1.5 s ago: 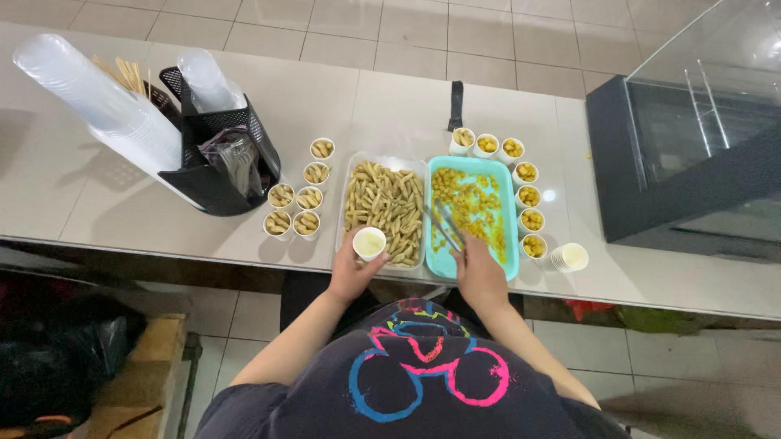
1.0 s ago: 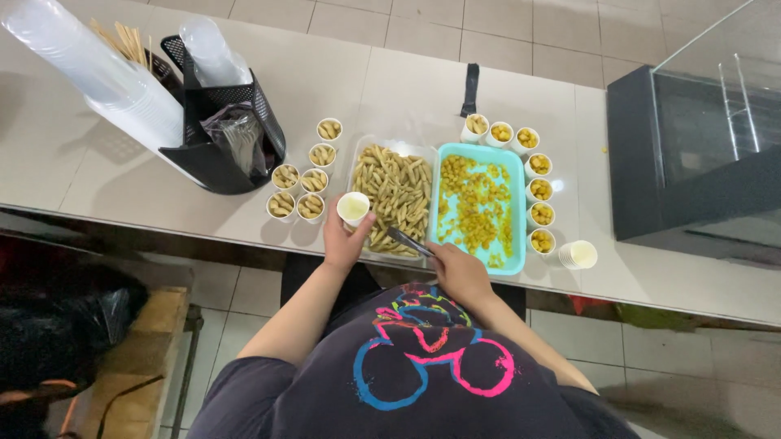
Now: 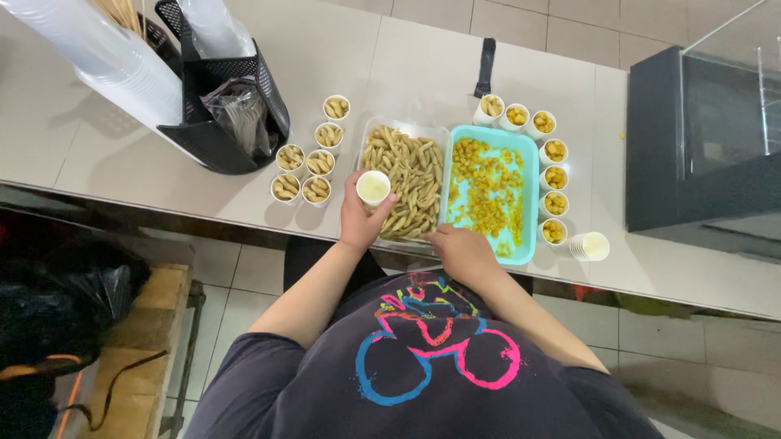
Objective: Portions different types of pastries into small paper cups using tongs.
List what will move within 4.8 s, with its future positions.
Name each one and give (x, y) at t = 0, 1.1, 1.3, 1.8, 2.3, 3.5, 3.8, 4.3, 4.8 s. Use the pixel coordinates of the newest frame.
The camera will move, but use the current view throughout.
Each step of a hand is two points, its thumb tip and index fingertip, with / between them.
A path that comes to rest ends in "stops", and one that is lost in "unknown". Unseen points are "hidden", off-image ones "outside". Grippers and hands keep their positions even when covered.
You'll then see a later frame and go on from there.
metal tongs: (412, 239) (416, 217) (410, 201) (445, 163) (417, 185) (403, 205) (437, 167) (435, 162) (430, 158)
right hand: (436, 248)/(426, 241) (416, 234)/(406, 214) (429, 225)/(420, 201) (455, 185)/(461, 173) (433, 206)/(430, 195) (413, 220)/(413, 205) (445, 184)/(449, 173) (442, 187)/(449, 172) (445, 182)/(447, 168)

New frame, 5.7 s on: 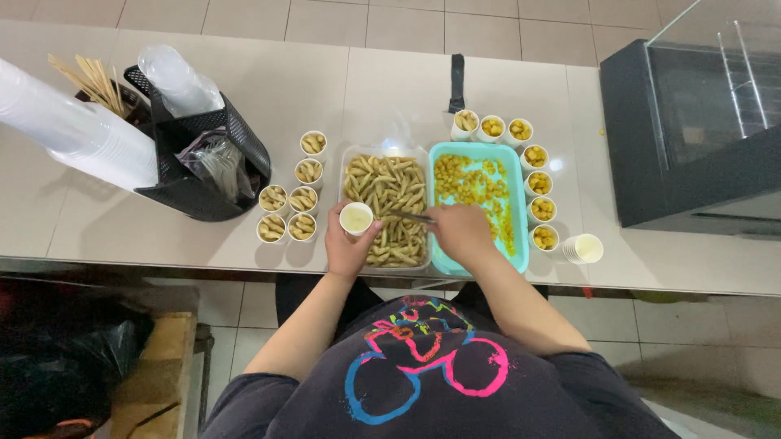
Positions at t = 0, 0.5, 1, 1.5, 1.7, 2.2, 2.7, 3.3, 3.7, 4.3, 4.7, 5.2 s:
metal tongs: (411, 217) (405, 163) (391, 205) (409, 244) (395, 257) (386, 247) (409, 198) (385, 233) (389, 211) (394, 194) (393, 229) (389, 192)
right hand: (427, 226)/(429, 222) (427, 176)/(423, 169) (409, 212)/(397, 200) (438, 246)/(428, 241) (418, 259)/(414, 257) (404, 255)/(398, 245) (431, 214)/(428, 202) (397, 249)/(396, 246) (408, 232)/(410, 227) (417, 213)/(413, 206) (410, 240)/(414, 239) (400, 203)/(410, 201)

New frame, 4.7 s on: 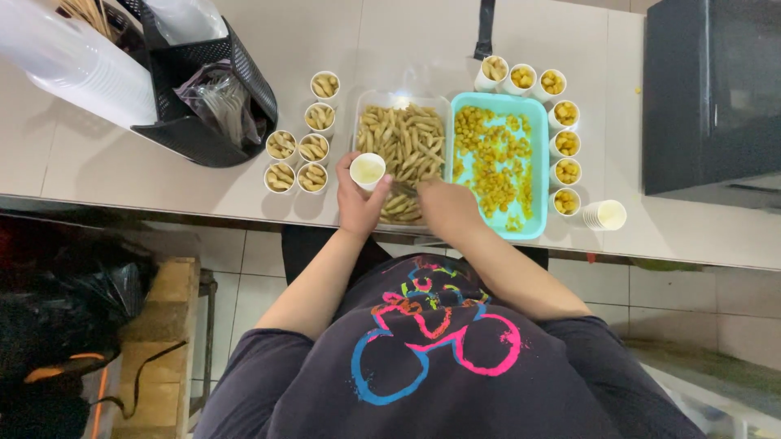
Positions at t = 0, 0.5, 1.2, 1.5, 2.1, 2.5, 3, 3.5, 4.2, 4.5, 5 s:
metal tongs: (406, 187) (404, 146) (419, 147) (418, 167) (395, 215) (391, 212) (397, 170) (436, 128) (415, 158) (418, 154) (407, 195)
right hand: (424, 199)/(427, 199) (415, 159)/(425, 158) (438, 166)/(436, 159) (434, 188)/(432, 169) (411, 222)/(399, 217) (412, 216)/(398, 210) (416, 190)/(407, 173) (450, 150)/(449, 138) (431, 176)/(431, 171) (440, 172)/(441, 169) (426, 209)/(424, 202)

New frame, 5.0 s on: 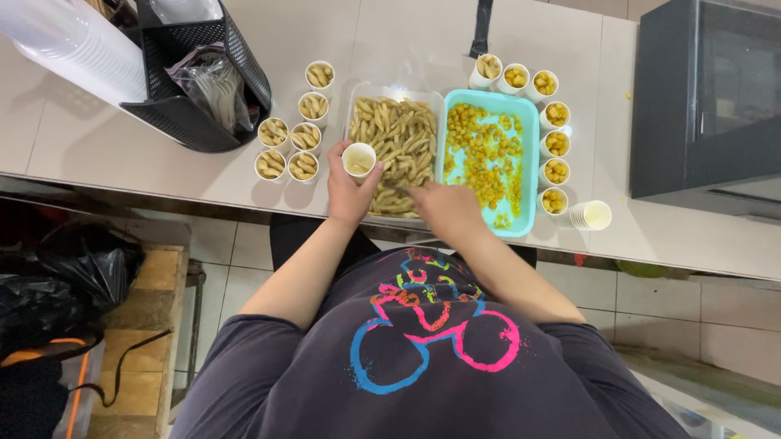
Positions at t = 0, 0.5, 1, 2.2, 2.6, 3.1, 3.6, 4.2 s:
metal tongs: (400, 188) (428, 152) (437, 147) (400, 156) (412, 165) (408, 212) (390, 196) (414, 145)
right hand: (419, 203)/(417, 196) (435, 175)/(441, 167) (435, 178)/(443, 156) (423, 189)/(418, 165) (427, 189)/(431, 165) (425, 217)/(419, 207) (402, 208)/(397, 198) (430, 168)/(426, 156)

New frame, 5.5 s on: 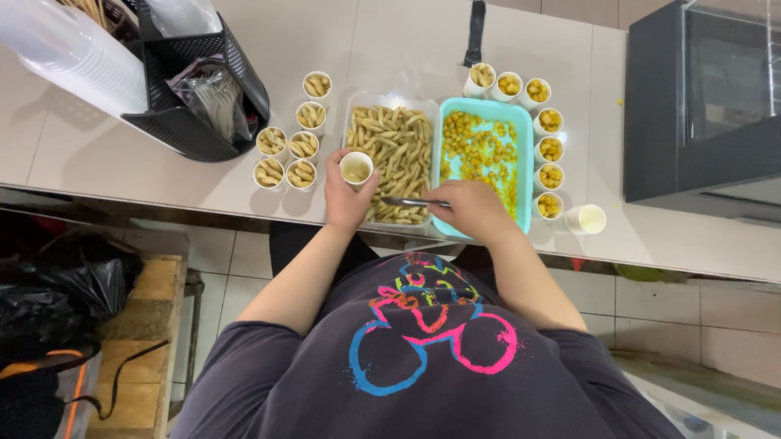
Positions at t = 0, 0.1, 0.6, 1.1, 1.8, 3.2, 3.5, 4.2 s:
metal tongs: (412, 202) (410, 214) (383, 194) (404, 149) (414, 130) (412, 140) (413, 141) (406, 142)
right hand: (429, 208)/(426, 199) (428, 216)/(423, 209) (391, 209)/(386, 198) (418, 170)/(417, 156) (426, 149)/(425, 142) (422, 155)/(428, 148) (427, 155)/(429, 149) (414, 157)/(417, 154)

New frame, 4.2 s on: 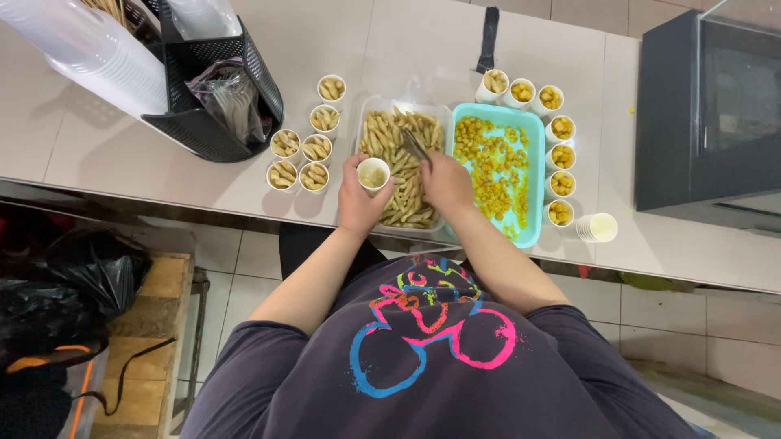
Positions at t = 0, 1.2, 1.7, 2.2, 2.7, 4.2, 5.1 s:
metal tongs: (416, 146) (431, 207) (389, 210) (397, 165) (431, 130) (427, 153) (398, 160)
right hand: (423, 162)/(427, 158) (451, 211)/(446, 200) (400, 219)/(393, 210) (417, 189)/(413, 174) (444, 156)/(445, 141) (439, 172)/(441, 164) (410, 172)/(416, 165)

